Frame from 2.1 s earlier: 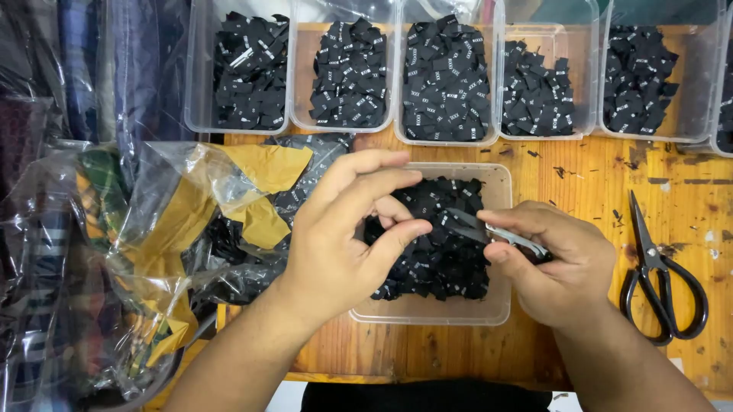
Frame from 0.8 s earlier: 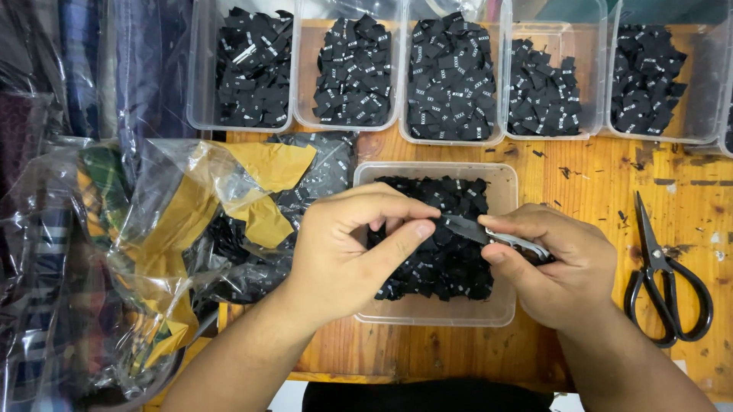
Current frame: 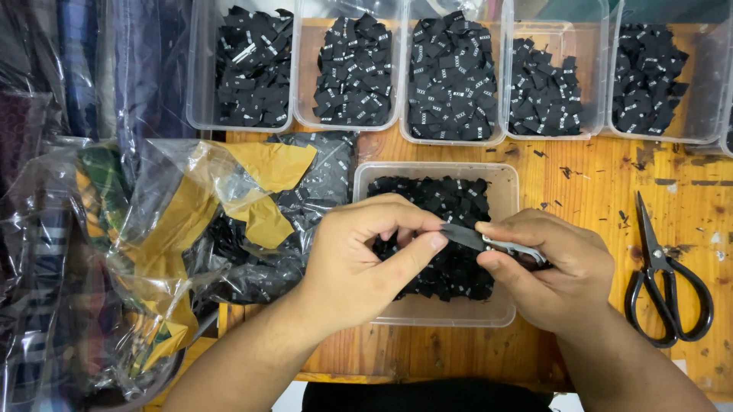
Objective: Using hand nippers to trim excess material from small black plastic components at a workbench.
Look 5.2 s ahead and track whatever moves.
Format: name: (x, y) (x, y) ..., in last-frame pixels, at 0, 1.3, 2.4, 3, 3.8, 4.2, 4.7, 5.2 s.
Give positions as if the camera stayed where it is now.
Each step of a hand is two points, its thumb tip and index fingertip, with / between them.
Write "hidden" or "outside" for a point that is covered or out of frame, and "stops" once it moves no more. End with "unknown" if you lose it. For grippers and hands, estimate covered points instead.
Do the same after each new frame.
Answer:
black and silver hand nippers: (493, 244) (505, 231) (498, 246) (496, 248) (499, 250) stops
left hand: (440, 236)/(442, 230) (417, 215)/(443, 212) (430, 231)/(435, 227) (436, 236)/(440, 232) (440, 241)/(445, 237) (438, 240)/(443, 236) (441, 244)/(446, 240) (442, 246)/(444, 243)
right hand: (479, 256)/(486, 226) (501, 241)/(502, 215) (481, 254)/(494, 228) (480, 255)/(493, 229) (483, 257)/(496, 233) stops

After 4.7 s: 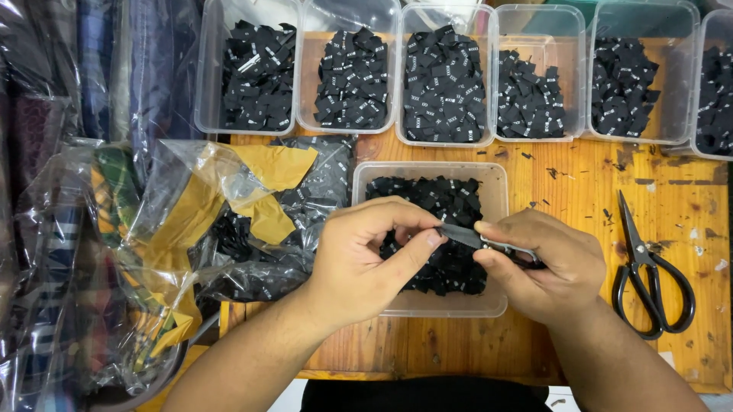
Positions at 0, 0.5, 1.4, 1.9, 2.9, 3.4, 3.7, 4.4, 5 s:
black and silver hand nippers: (490, 244) (490, 244) (490, 246) (490, 247) (525, 223) (538, 179) (542, 195) (540, 184) hidden
small black tag with white print: (440, 230) (440, 230) (440, 233) (440, 234) (435, 228) (412, 209) stops
left hand: (436, 232)/(440, 229) (436, 233)/(438, 230) (436, 236)/(441, 237) (437, 236)/(442, 240) (428, 228)/(439, 221) (411, 215)/(399, 177) (411, 218)/(405, 185) (415, 221)/(399, 212) (409, 214)/(385, 219)
right hand: (473, 252)/(487, 224) (474, 253)/(488, 225) (474, 254)/(486, 225) (472, 256)/(485, 227) (510, 234)/(527, 205) (519, 185)/(541, 160) (542, 202)/(541, 178) (531, 192)/(526, 189) outside/(505, 380)

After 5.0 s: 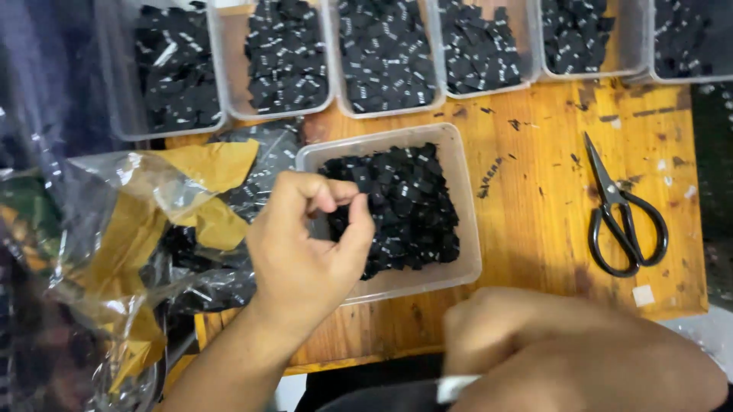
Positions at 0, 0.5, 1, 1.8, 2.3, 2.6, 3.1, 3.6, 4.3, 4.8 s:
black and silver hand nippers: hidden hidden (519, 137) (509, 145) (506, 135) (499, 139) (502, 141) (488, 171) (458, 218) (484, 197)
small black tag with white print: (360, 192) (357, 192) (183, 122) hidden hidden hidden hidden hidden hidden hidden
small black tag with white print: hidden hidden hidden hidden hidden hidden hidden (384, 211) (414, 236) (438, 213)
left hand: (356, 197)/(328, 207) (352, 194)/(343, 203) (181, 135)/(165, 120) (335, 177)/(350, 171) (367, 202)/(377, 180) (364, 219)/(369, 182) (364, 208)/(360, 186) (382, 215)/(378, 209) (411, 245)/(402, 232) (421, 253)/(420, 206)
right hand: (558, 404)/(461, 364) (576, 329)/(515, 307) (505, 156)/(516, 124) (494, 153)/(513, 128) (502, 150)/(514, 93) (492, 153)/(508, 101) (497, 158)/(512, 106) (474, 189)/(485, 141) (438, 228)/(439, 223) (459, 208)/(464, 206)

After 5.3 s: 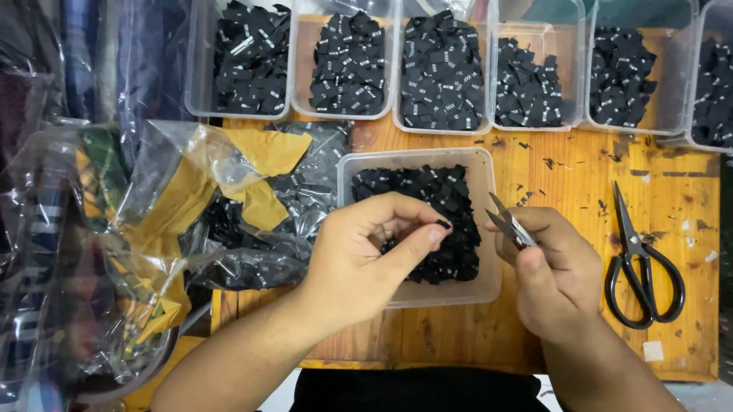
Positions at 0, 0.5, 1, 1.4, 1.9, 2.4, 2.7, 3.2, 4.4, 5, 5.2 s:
black and silver hand nippers: (514, 228) (483, 242) (481, 252) (479, 252) (479, 251) (479, 252) (479, 253) (479, 254) (500, 240) (504, 241) (514, 239)
small black tag with white print: (443, 224) (441, 228) (440, 235) (439, 234) (439, 235) (439, 235) (439, 237) (439, 241) (431, 239) (434, 235) (381, 164)
left hand: (440, 232)/(443, 226) (436, 235)/(439, 226) (435, 240)/(437, 230) (436, 239)/(437, 233) (436, 240)/(440, 236) (436, 240)/(440, 236) (439, 242)/(440, 236) (442, 247)/(438, 242) (415, 228)/(441, 224) (426, 234)/(441, 222) (373, 177)/(384, 168)
right hand: (526, 252)/(493, 225) (488, 266)/(473, 220) (480, 275)/(469, 227) (480, 273)/(469, 228) (479, 272)/(468, 229) (479, 271)/(470, 229) (480, 272)/(471, 232) (479, 275)/(470, 232) (499, 254)/(490, 220) (501, 259)/(494, 219) (514, 258)/(506, 215)

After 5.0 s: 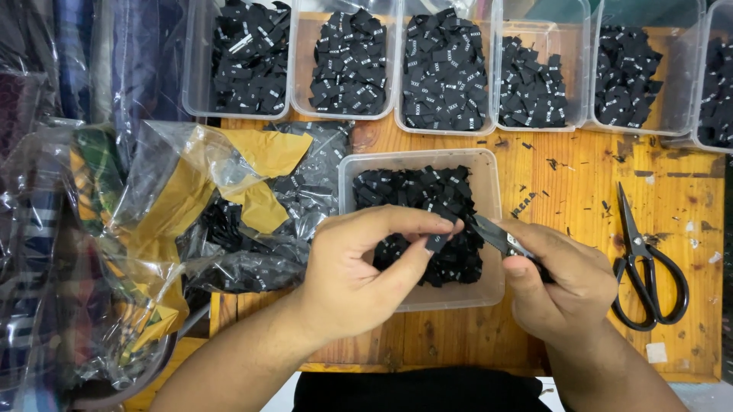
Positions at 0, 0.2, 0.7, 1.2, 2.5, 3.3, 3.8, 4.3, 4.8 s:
black and silver hand nippers: (510, 244) (519, 242) (522, 237) (529, 235) (523, 232) (522, 230) stops
small black tag with white print: (439, 239) (384, 166) (270, 102) hidden hidden hidden hidden hidden hidden
left hand: (430, 238)/(446, 225) (376, 179)/(387, 170) (269, 101)/(274, 88) (308, 104)/(297, 81) (419, 227)/(420, 228) (406, 209)/(416, 181) (406, 237)/(407, 240) (351, 252)/(367, 261) (363, 253)/(378, 259)
right hand: (507, 262)/(499, 222) (520, 262)/(511, 217) (523, 254)/(516, 209) (528, 253)/(521, 210) (527, 250)/(516, 209) (525, 248)/(518, 207) stops

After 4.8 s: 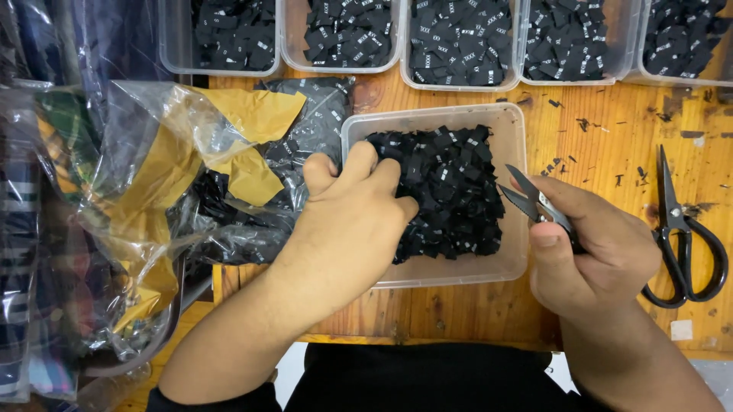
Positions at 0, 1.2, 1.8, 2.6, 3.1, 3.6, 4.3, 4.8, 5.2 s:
black and silver hand nippers: (538, 205) (518, 217) (530, 212) (541, 214) (533, 221) (531, 217) (502, 226) (502, 234) (496, 235)
small black tag with white print: hidden (441, 219) (460, 213) (461, 209) (459, 214) (447, 206) (449, 205) (453, 213) (448, 216)
left hand: (365, 228)/(381, 234) (458, 234)/(439, 228) (456, 218)/(458, 217) (446, 208)/(449, 213) (447, 223)/(454, 200) (436, 213)/(447, 198) (437, 212)/(444, 204) (445, 223)/(451, 209) (444, 227)/(448, 216)
right hand: (541, 227)/(534, 177) (490, 219)/(503, 189) (499, 220)/(506, 188) (509, 218)/(510, 209) (501, 223)/(503, 211) (525, 233)/(506, 201) (501, 247)/(480, 207) (498, 253)/(480, 211) (492, 257)/(477, 209)

